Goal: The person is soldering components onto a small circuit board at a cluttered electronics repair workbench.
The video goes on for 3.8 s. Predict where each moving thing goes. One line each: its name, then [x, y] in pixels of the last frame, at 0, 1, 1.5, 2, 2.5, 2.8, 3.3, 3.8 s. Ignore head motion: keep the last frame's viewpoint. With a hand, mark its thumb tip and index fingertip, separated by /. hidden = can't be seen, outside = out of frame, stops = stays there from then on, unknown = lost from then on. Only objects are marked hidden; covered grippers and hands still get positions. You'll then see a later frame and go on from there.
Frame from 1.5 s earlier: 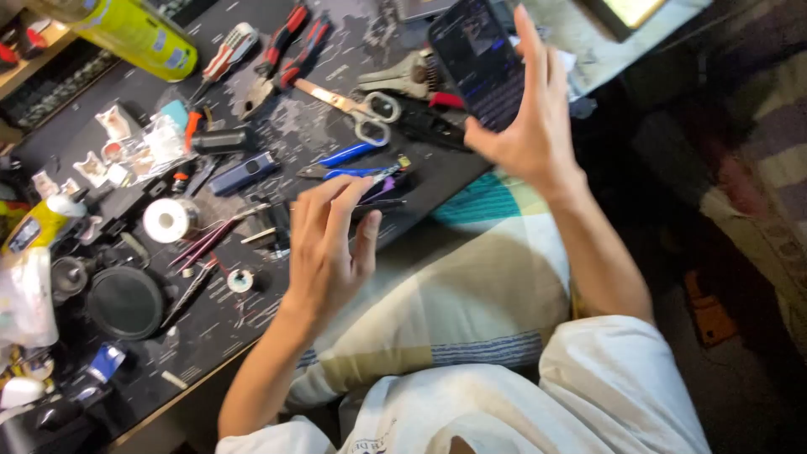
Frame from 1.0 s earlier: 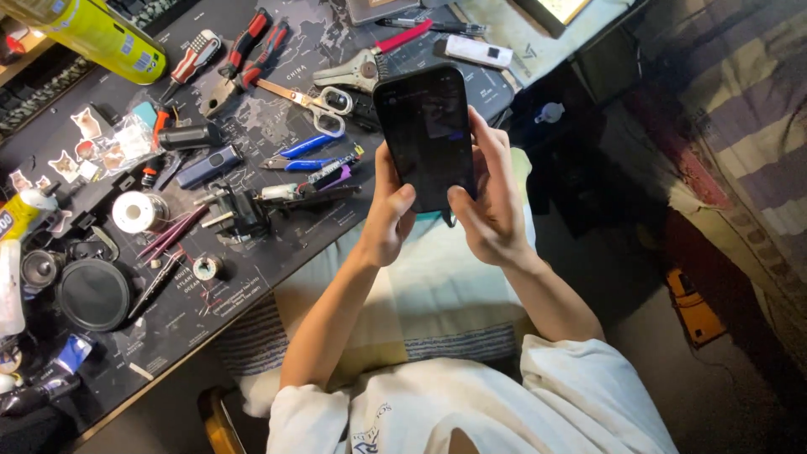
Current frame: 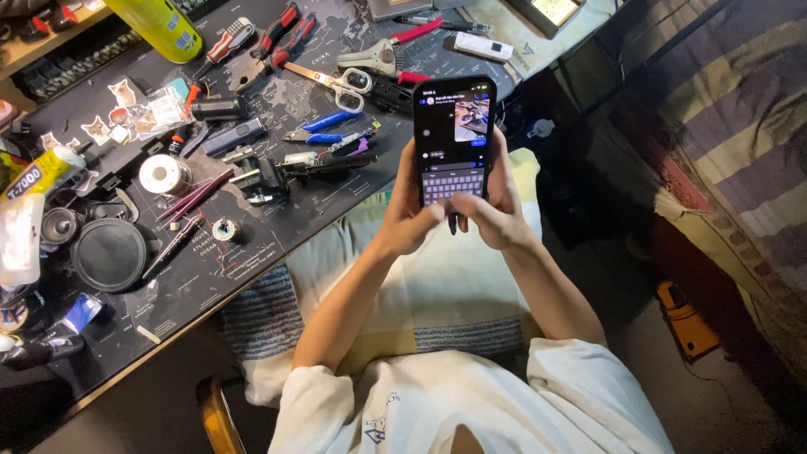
black smartphone: [454, 145] [455, 148] [454, 149] [451, 152] [452, 151] [452, 149] [467, 125] [465, 40]
left hand: [451, 212]/[434, 131] [452, 207]/[435, 132] [438, 204]/[435, 129] [444, 198]/[435, 136] [449, 209]/[437, 133] [447, 209]/[437, 132] [457, 170]/[446, 103] [339, 119]/[340, 89]
right hand: [458, 198]/[478, 117] [476, 191]/[474, 124] [462, 203]/[473, 126] [462, 212]/[472, 128] [463, 190]/[470, 126] [472, 190]/[471, 126] [503, 139]/[491, 96] [497, 20]/[491, 11]

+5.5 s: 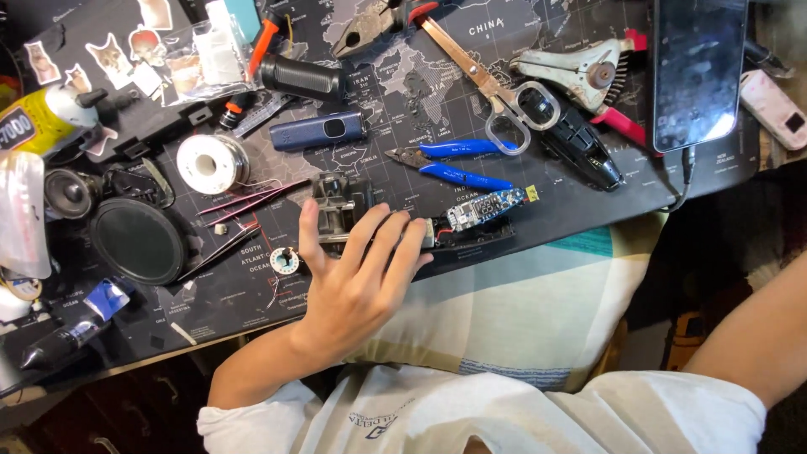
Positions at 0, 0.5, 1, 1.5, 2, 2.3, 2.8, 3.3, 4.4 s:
black-handled soldering iron: hidden hidden [614, 258] [579, 248] [583, 269] [575, 269] [568, 267] [569, 267] [575, 276]
left hand: [433, 251]/[415, 226] [443, 258]/[424, 232] [436, 229]/[437, 238] [444, 233]/[447, 234] [445, 236]/[445, 235] [446, 235]/[443, 234] [446, 236]/[444, 234] [447, 236]/[444, 236] [448, 243]/[444, 235]

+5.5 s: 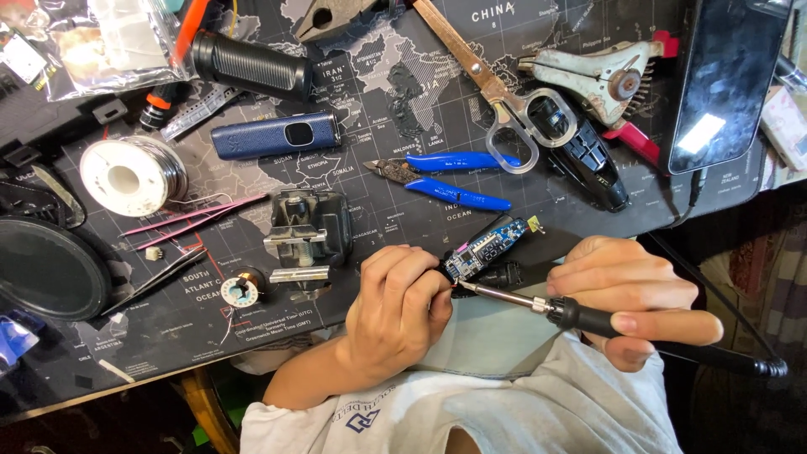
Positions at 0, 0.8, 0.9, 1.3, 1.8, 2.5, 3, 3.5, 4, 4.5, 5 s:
black-handled soldering iron: [589, 319] [573, 350] [566, 361] [562, 372] [603, 371] [487, 311] [489, 318] [484, 312] [482, 315] [600, 375] [508, 308]
right hand: [645, 358]/[633, 320] [614, 400]/[604, 359] [605, 416]/[606, 379] [596, 432]/[599, 390] [633, 438]/[642, 393] [454, 308]/[475, 344] [457, 318]/[474, 348] [466, 309]/[477, 347] [459, 311]/[471, 348] [631, 430]/[630, 388] [460, 316]/[484, 348]

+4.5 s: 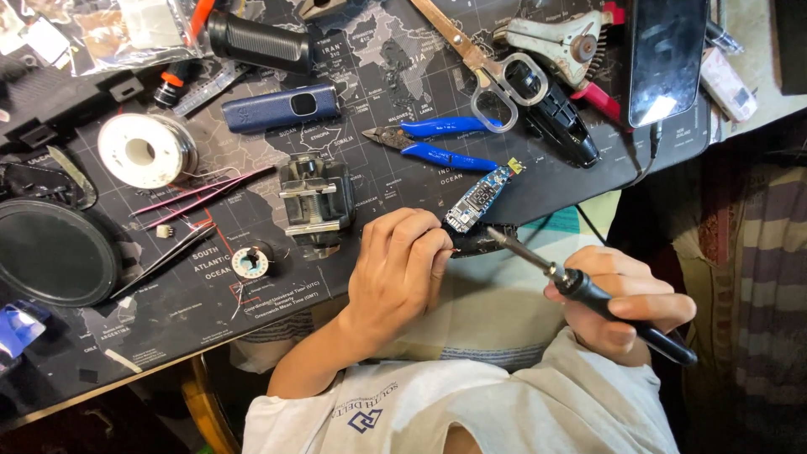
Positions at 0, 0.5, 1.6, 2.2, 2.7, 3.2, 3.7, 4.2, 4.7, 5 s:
black-handled soldering iron: [593, 298] [504, 246] [499, 256] [751, 61] [558, 213] [495, 248] [487, 249] [490, 257] [527, 257] [513, 261]
opened black trimmer body with blue circuit board: [467, 218] [463, 221] [466, 217] [468, 217] [453, 215] [475, 198] [477, 201] [466, 215] stops
left hand: [441, 247]/[441, 242] [441, 251]/[439, 242] [450, 255]/[443, 243] [447, 251]/[439, 239] [429, 248]/[425, 241] [433, 247]/[424, 239] [439, 245]/[432, 238] [454, 253]/[445, 240] stops
right hand: [626, 338]/[621, 306] [460, 260]/[485, 285] [475, 257]/[486, 289] [713, 92]/[696, 102] [534, 251]/[544, 254] [475, 243]/[502, 275] [471, 251]/[485, 280] [462, 252]/[478, 283] [476, 249]/[493, 285] [464, 256]/[493, 288]

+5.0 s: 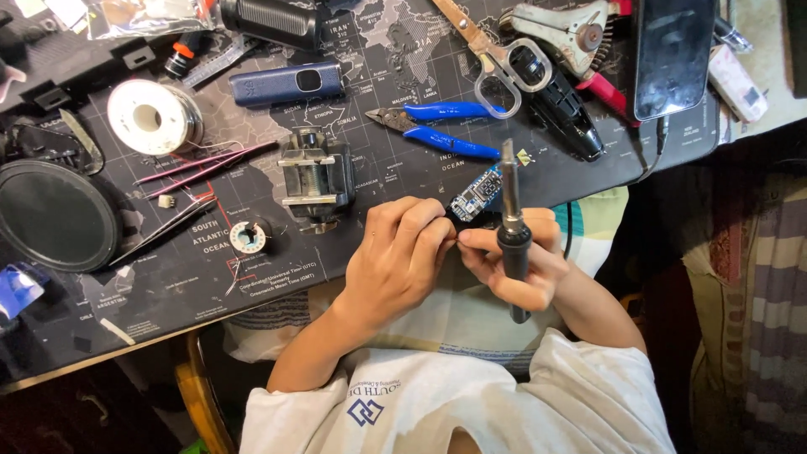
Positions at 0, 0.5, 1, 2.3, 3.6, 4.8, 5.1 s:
black-handled soldering iron: [516, 252] [509, 256] [607, 282] [580, 286] stops
left hand: [454, 237]/[446, 228] [458, 233]/[450, 225] [449, 227]/[445, 229] [448, 222]/[446, 228] stops
right hand: [466, 245]/[495, 279] [470, 244]/[489, 279] [646, 334]/[624, 304] [614, 305]/[592, 293] [619, 309]/[593, 286] [617, 302]/[587, 286] [613, 302]/[585, 288]

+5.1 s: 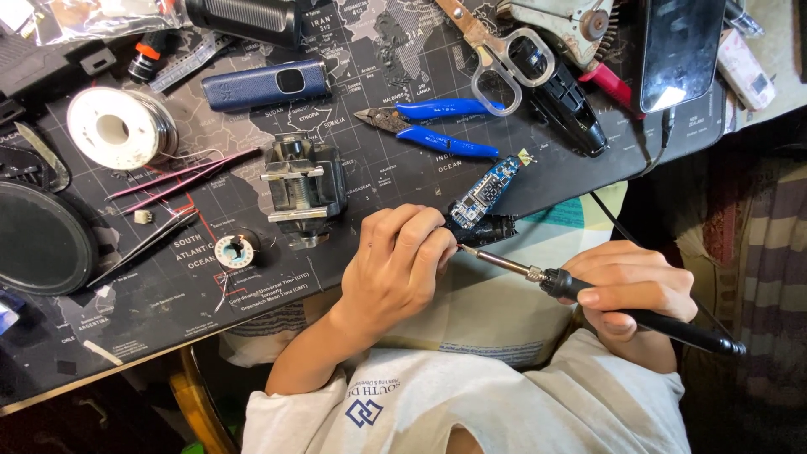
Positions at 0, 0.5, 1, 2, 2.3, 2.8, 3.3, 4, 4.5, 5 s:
black-handled soldering iron: [580, 291] [581, 290] [576, 291] outside hidden hidden hidden hidden hidden hidden
left hand: [436, 230]/[440, 237] [435, 230]/[440, 236] [434, 229]/[439, 236] [456, 246]/[448, 232] [455, 244]/[455, 238] [423, 256]/[435, 239] [431, 247]/[446, 240] [456, 238]/[448, 239] [456, 233]/[448, 235] [451, 231]/[447, 233]
right hand: [616, 316]/[586, 298] [616, 321]/[588, 298] [612, 321]/[583, 298] outside outside outside/[803, 134] [460, 247]/[462, 246] [476, 252]/[474, 256] [467, 247]/[469, 247] [469, 257]/[472, 242]

